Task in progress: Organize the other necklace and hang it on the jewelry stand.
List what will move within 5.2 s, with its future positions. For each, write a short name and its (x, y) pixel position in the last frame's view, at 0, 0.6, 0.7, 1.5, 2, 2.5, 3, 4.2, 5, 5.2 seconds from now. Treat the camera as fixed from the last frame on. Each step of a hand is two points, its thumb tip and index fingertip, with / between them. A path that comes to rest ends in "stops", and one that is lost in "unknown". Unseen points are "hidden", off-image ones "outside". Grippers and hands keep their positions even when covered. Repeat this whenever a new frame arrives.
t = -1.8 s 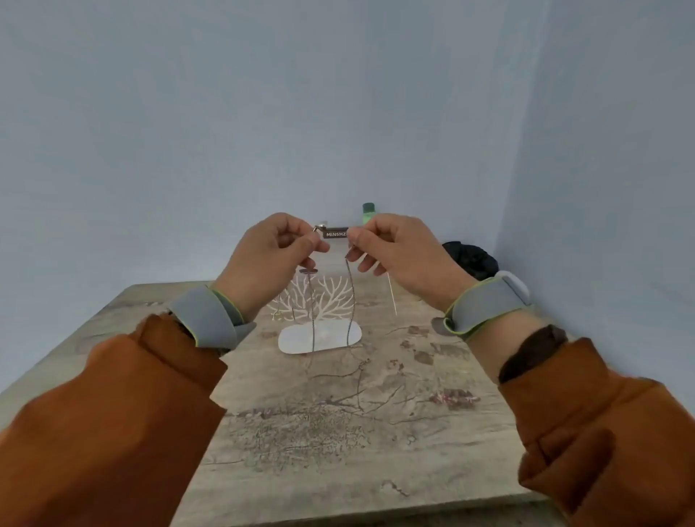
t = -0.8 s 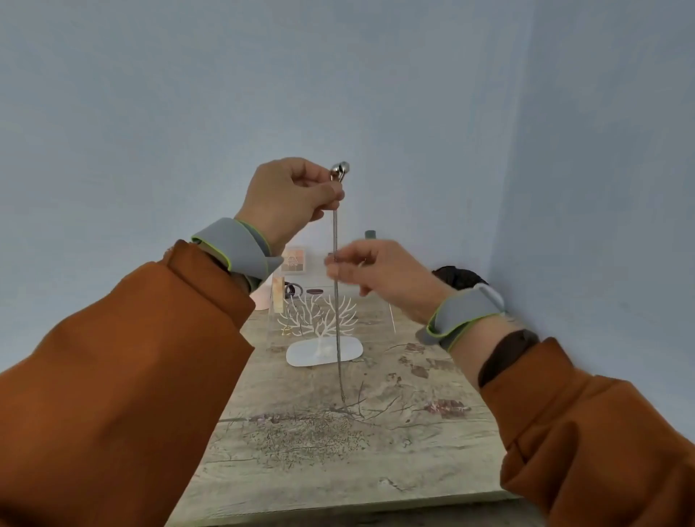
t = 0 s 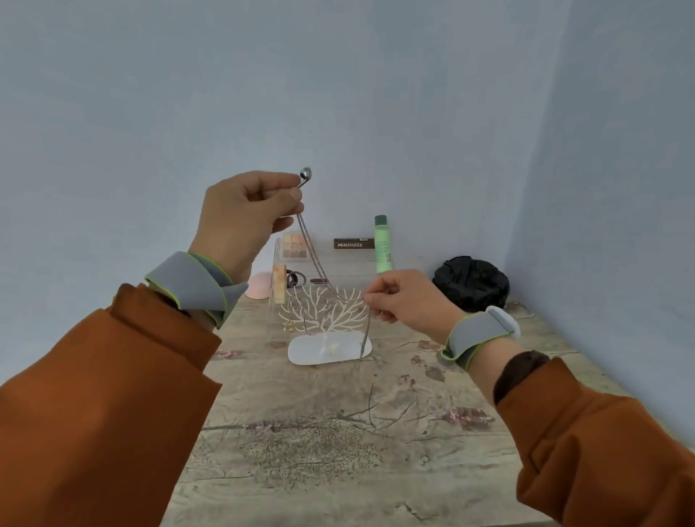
silver chain necklace with pendant: (329, 277) (341, 319) (345, 323) (351, 306) (345, 319) (343, 318) (337, 306) (319, 288) (325, 292) (329, 294)
left hand: (297, 191)/(300, 178) (311, 312)/(323, 312) (316, 314)/(334, 313) (358, 313)/(358, 315) (337, 297)/(341, 300) (315, 272)/(328, 274) (305, 258)/(313, 247) (299, 241)/(308, 233) (315, 246)/(324, 239) (319, 253)/(329, 246)
right hand: (366, 297)/(367, 300) (357, 275)/(357, 279) (354, 275)/(354, 278) (346, 271)/(346, 273) (357, 272)/(356, 277) (361, 280)/(361, 284) (368, 290)/(371, 293) (331, 262)/(331, 265) (353, 284)/(354, 285) (357, 283)/(357, 281)

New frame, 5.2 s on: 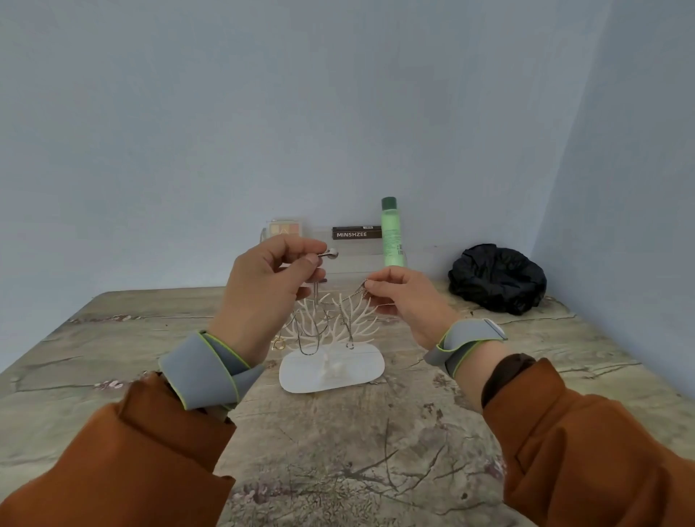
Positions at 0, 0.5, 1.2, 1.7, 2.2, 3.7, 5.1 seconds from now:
silver chain necklace with pendant: (328, 306) (339, 308) (353, 320) (363, 318) (355, 318) (350, 328) (349, 326)
left hand: (312, 255)/(326, 244) (330, 259)/(345, 248) (366, 273)/(377, 267) (384, 269)/(395, 265) (363, 265)/(371, 260) (327, 307)/(345, 300) (321, 287)/(343, 285)
right hand: (364, 287)/(364, 286) (370, 307)/(371, 298) (395, 306)/(387, 294) (401, 285)/(400, 262) (396, 293)/(397, 269) (395, 328)/(389, 322) (373, 335)/(373, 320)

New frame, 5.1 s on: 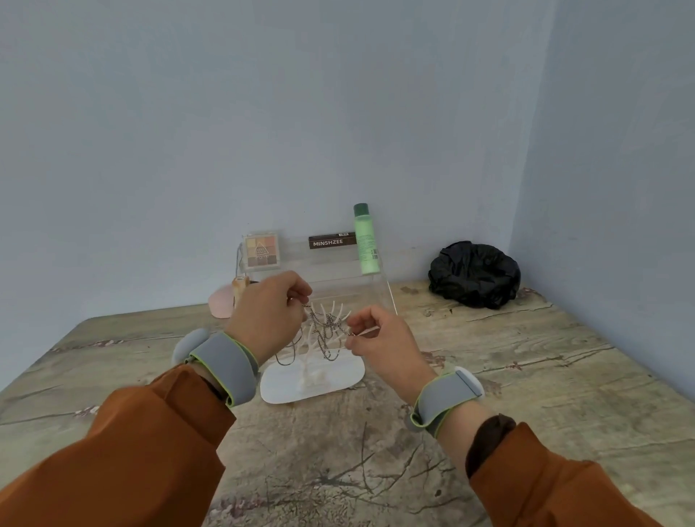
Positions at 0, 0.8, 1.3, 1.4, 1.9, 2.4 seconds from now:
left hand: (289, 297)/(311, 295) (313, 292)/(334, 290) (329, 361)/(339, 354) (330, 361)/(340, 354) (283, 409)/(296, 403) (290, 420)/(280, 386)
right hand: (346, 341)/(345, 326) (343, 343)/(344, 327) (341, 348)/(347, 330) (341, 352)/(346, 333) (353, 357)/(355, 343) (357, 395)/(346, 378)

